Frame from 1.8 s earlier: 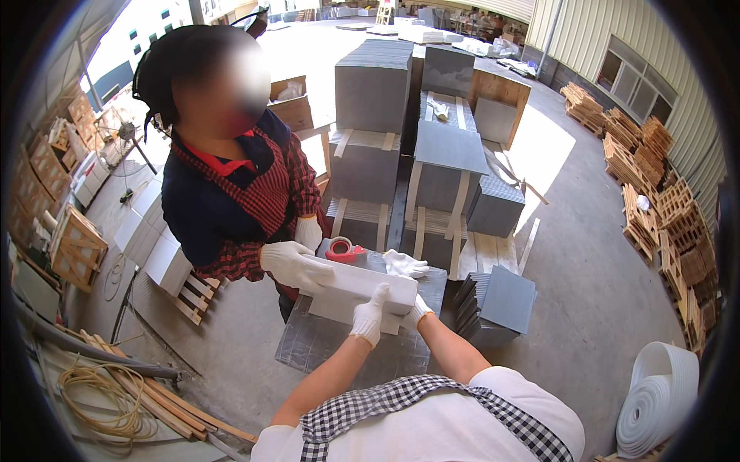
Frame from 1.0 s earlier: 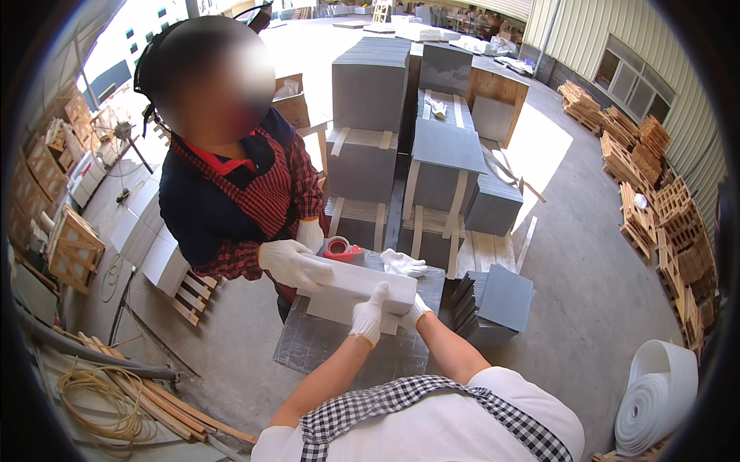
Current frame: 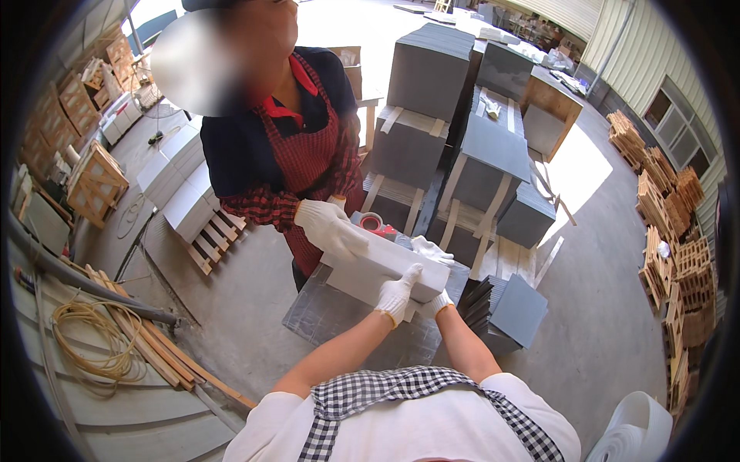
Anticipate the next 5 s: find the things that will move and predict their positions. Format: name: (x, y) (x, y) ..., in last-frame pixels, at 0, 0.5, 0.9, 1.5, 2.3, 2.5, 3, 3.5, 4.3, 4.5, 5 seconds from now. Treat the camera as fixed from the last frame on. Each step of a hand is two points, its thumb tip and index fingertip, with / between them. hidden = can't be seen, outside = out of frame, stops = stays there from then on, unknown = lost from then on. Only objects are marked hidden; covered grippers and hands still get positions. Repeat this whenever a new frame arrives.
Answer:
white cardboard box of tiles: (385, 266) (386, 267) (378, 277) (353, 318) (355, 293) (357, 266) (369, 275) (371, 280) (363, 290) (363, 286) (365, 282)
left hand: (421, 265)/(408, 281) (419, 264)/(404, 282) (409, 282)/(402, 297) (354, 351)/(357, 356) (341, 341)/(365, 336) (374, 330)/(390, 328) (368, 301)/(372, 300) (367, 289)/(369, 290) (377, 281)/(374, 296) (377, 281)/(375, 296) (387, 283)/(369, 295)
right hand: (428, 256)/(412, 254) (424, 268)/(408, 265) (415, 280)/(401, 275) (406, 307)/(398, 309) (395, 309)/(403, 300) (397, 314)/(409, 298) (406, 324)/(407, 312) (431, 303)/(420, 291) (415, 319)/(407, 301) (412, 308)/(408, 294) (417, 292)/(413, 279)

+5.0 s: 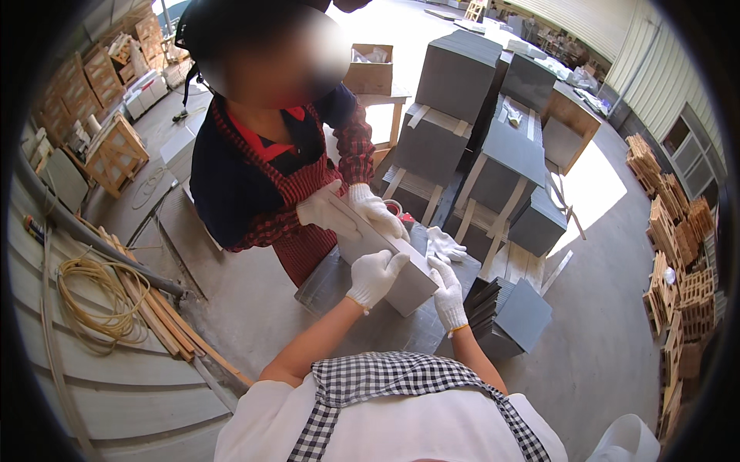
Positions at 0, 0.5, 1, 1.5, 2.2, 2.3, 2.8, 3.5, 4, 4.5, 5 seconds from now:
left hand: (407, 256)/(388, 269) (412, 259)/(407, 232) (418, 249)/(409, 244) (419, 249)/(409, 247) (377, 274)/(380, 267) (352, 263)/(353, 262) (340, 222)/(342, 210) (345, 208)/(354, 199) (354, 201)/(360, 191) (356, 199)/(362, 202) (351, 199)/(359, 201)
right hand: (432, 272)/(430, 260) (455, 265)/(441, 256) (442, 264)/(444, 254) (411, 280)/(427, 249) (414, 281)/(430, 251) (411, 281)/(428, 250) (410, 284)/(429, 252) (407, 278)/(430, 251) (404, 280)/(431, 250) (405, 280)/(429, 251) (402, 281)/(425, 254)

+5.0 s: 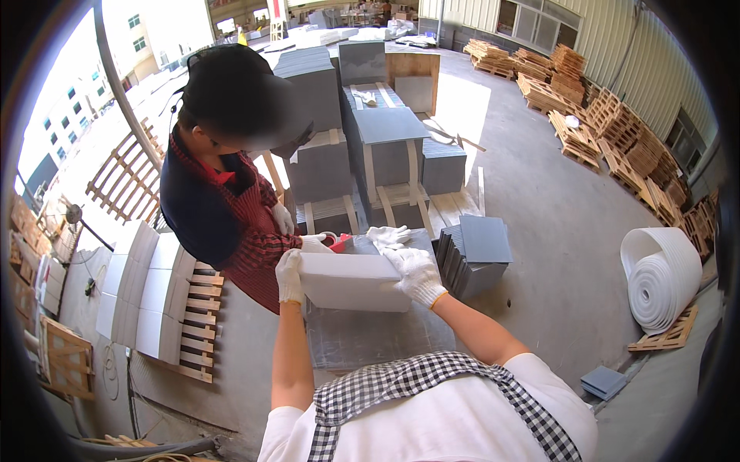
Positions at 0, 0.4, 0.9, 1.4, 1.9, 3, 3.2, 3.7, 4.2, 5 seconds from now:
left hand: (296, 254)/(302, 251) (294, 267)/(300, 264) (293, 263)/(300, 261) (292, 264)/(298, 262) (294, 263)/(301, 262) (290, 265)/(295, 258) (290, 264)/(294, 258) (291, 265)/(295, 257) (292, 264)/(299, 259) (326, 301)/(316, 300)
right hand: (387, 285)/(389, 251) (389, 291)/(391, 257) (386, 287)/(389, 254) (387, 289)/(389, 254) (401, 273)/(410, 241) (424, 307)/(424, 296) (425, 315)/(425, 305) (421, 305)/(427, 284) (401, 285)/(418, 232) (403, 283)/(406, 242)

